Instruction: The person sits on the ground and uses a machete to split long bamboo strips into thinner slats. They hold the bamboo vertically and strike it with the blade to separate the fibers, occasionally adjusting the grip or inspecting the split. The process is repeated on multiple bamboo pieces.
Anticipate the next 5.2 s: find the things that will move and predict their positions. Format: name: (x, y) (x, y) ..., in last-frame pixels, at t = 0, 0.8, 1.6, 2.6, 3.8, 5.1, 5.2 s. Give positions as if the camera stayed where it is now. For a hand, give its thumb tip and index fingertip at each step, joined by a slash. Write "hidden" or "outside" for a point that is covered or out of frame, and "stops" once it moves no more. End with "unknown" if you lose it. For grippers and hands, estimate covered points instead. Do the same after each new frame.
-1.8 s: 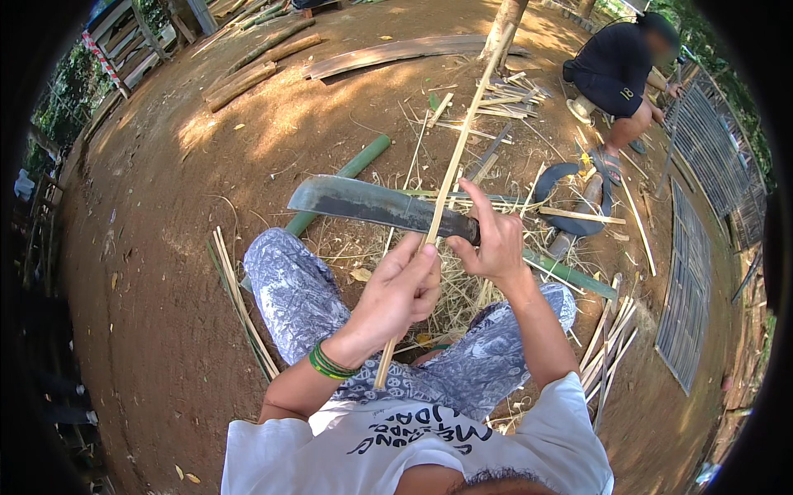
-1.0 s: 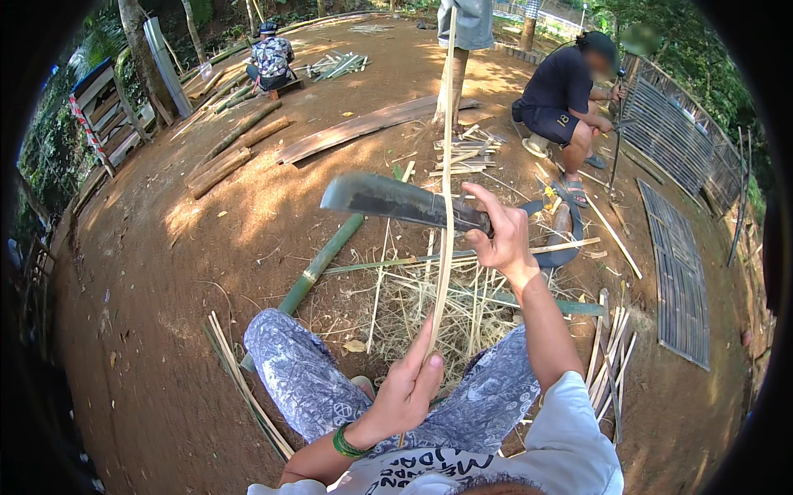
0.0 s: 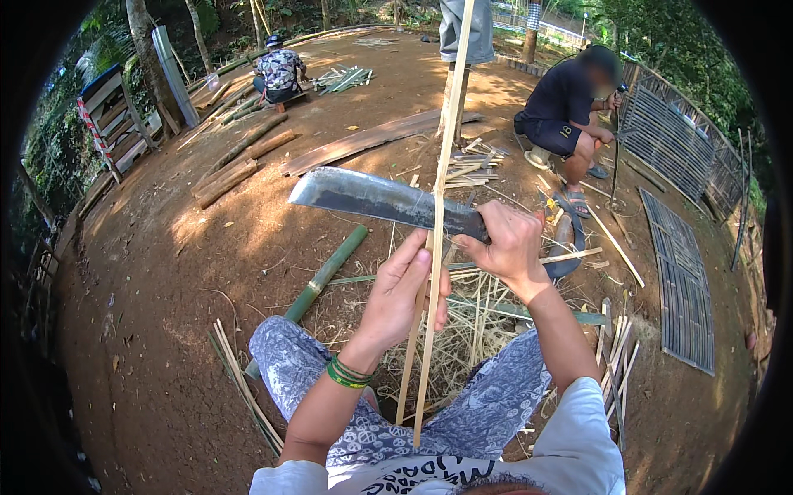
machete with a reddish handle: (409, 205) (410, 212) (434, 236) (402, 298) (379, 336) (391, 305) (419, 291)
long pale bamboo strip: (439, 217) (432, 209) (452, 224) (410, 213) (373, 302) (382, 312) (399, 306)
left hand: (421, 251)/(431, 225) (421, 249)/(441, 232) (442, 277)/(455, 252) (374, 279)/(379, 266) (328, 296)/(350, 300) (282, 360)/(316, 340) (326, 359)/(334, 322)
right hand: (448, 236)/(484, 222) (445, 240)/(485, 224) (467, 247)/(505, 219) (411, 312)/(414, 339) (395, 357)/(388, 385) (410, 335)/(425, 340) (432, 320)/(452, 326)

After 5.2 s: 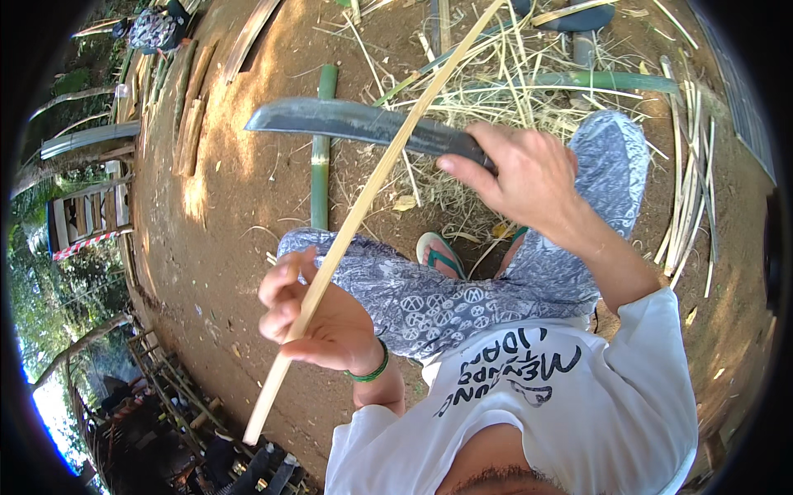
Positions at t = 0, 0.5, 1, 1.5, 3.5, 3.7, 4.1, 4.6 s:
machete with a reddish handle: (403, 131) (540, 119) (513, 36) (484, 51) outside outside (495, 0) (453, 147)
long pale bamboo strip: (365, 198) (524, 157) (532, 89) (491, 103) (526, 38) (548, 40) (483, 81) (342, 35)
left hand: (301, 359)/(280, 306) (464, 178)/(518, 156) (511, 132)/(535, 84) (486, 84)/(497, 66) (517, 51)/(527, 17) (549, 53)/(568, 17) (448, 69)/(498, 42) (354, 97)/(384, 45)
right hand: (442, 170)/(482, 156) (577, 157)/(615, 119) (572, 83)/(622, 52) (506, 68)/(541, 52) (555, 1)/outside outside (551, 33)/(572, 29) (461, 185)/(485, 180)

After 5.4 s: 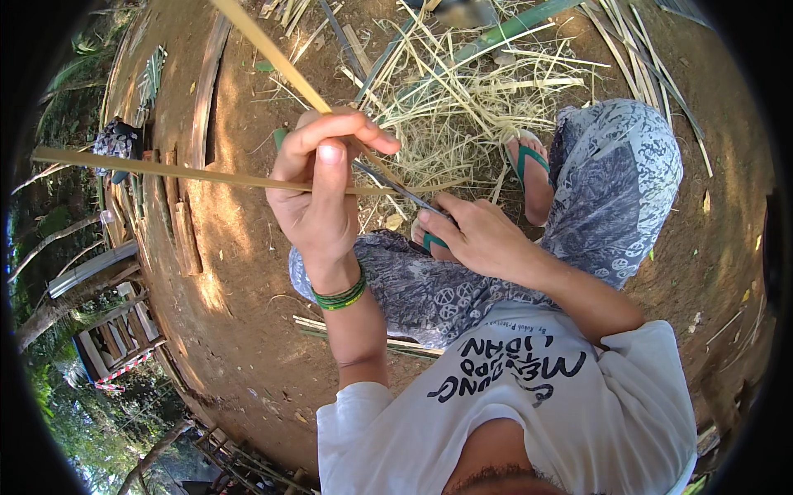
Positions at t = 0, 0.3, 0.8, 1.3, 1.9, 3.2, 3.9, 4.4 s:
machete with a reddish handle: (409, 196) (410, 197) (410, 193) (407, 194) (416, 194) (421, 209) (397, 227) (404, 219)
long pale bamboo strip: (316, 101) (306, 119) (301, 107) (309, 116) (274, 149) (288, 203) (307, 244) (311, 238)
thin green-backed bamboo slat: (266, 183) (267, 211) (263, 219) (261, 207) (262, 195) (296, 241) (323, 266) (326, 260)
left hand: (327, 148)/(355, 121) (302, 179)/(329, 112) (350, 162)/(336, 99) (328, 148)/(290, 136) (328, 141)/(366, 131) (310, 195)/(337, 185) (324, 232)/(342, 222) (329, 231)/(342, 220)
right hand: (424, 216)/(440, 221) (425, 215)/(436, 234) (431, 212)/(447, 235) (429, 216)/(441, 232) (431, 209)/(447, 230) (434, 230)/(451, 238) (429, 249)/(447, 249) (439, 240)/(453, 245)

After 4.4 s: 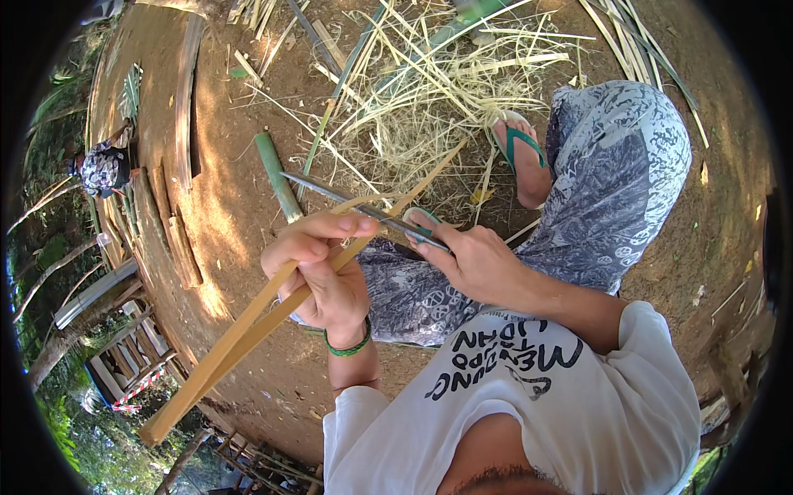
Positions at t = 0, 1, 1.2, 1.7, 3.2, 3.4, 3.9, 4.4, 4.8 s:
machete with a reddish handle: (390, 222) outside hidden hidden (251, 104) (397, 138) (530, 73) (513, 114) (479, 158)
long pale bamboo strip: (285, 272) (262, 187) (251, 134) (86, 180) (320, 132) (462, 176) (524, 232) (507, 209) (492, 224)
thin green-backed bamboo slat: (304, 293) (257, 220) (249, 175) (256, 346) (380, 360) (420, 364) hidden hidden hidden
left hand: (302, 262)/(315, 248) (320, 381)/(182, 419) (253, 334)/(158, 282) unknown
right hand: (429, 241)/(445, 243) outside unknown

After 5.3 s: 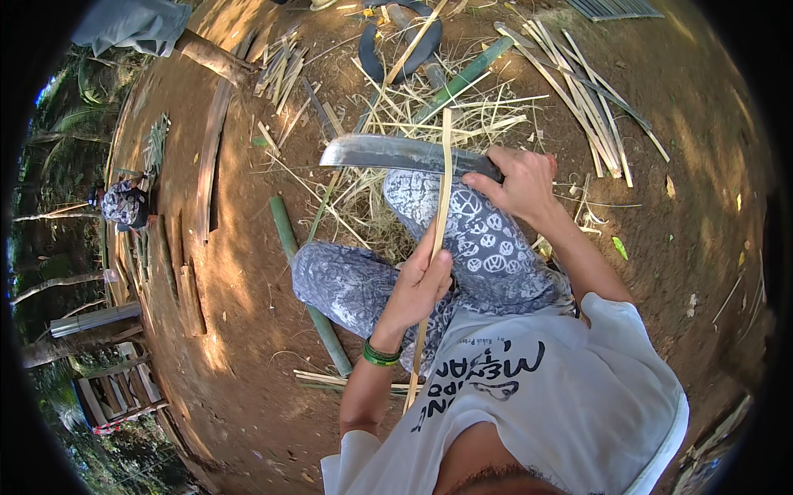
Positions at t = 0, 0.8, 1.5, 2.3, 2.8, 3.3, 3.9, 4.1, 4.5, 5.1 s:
machete with a reddish handle: (434, 157) (498, 85) (484, 56) outside outside outside outside outside outside outside
long pale bamboo strip: (439, 241) (429, 250) (438, 229) (451, 183) (471, 178) (467, 188) (461, 207) (469, 215) stops
thin green-backed bamboo slat: hidden (399, 392) (345, 232) (306, 287) (282, 310) (255, 318) (261, 341) (319, 376) (337, 403) (363, 398)
left hand: (445, 246)/(440, 209) (430, 275)/(444, 247) (367, 215)/(405, 199) (351, 299)/(370, 293) (340, 308)/(356, 306) (311, 303)/(315, 285) (310, 323)/(303, 310) (345, 350)/(337, 343) (360, 383)/(358, 378) (391, 378)/(393, 378)
right hand: (461, 191)/(497, 177) (488, 138)/(492, 151) (468, 82)/(456, 88) outside outside outside outside outside/(459, 3) outside outside

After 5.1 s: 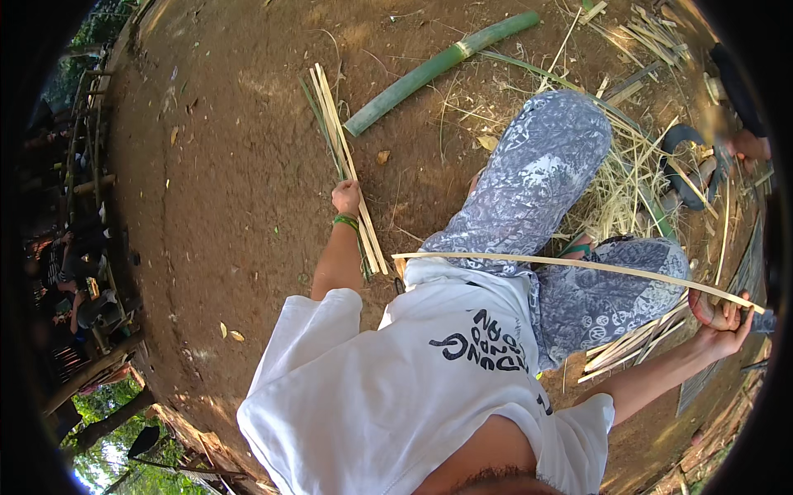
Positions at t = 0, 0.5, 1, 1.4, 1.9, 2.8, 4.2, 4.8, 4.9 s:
machete with a reddish handle: (752, 321) (757, 314) (760, 287) hidden hidden (687, 58) (751, 189) (744, 188) (747, 194)
long pale bamboo strip: (582, 264) (584, 261) (605, 249) (685, 172) (674, 93) (596, 97) (652, 221) (664, 165) (661, 181)
left hand: (357, 181)/(357, 183) (353, 184)/(350, 186) (399, 147)/(394, 143) (546, 234)/(559, 202) (540, 194)/(548, 188) (531, 219)/(534, 210) (377, 324)/(398, 304) (349, 234)/(393, 233) (351, 224)/(403, 226)
right hand: (748, 315)/(744, 293) (750, 309)/(746, 287) (757, 280)/(751, 260) unknown

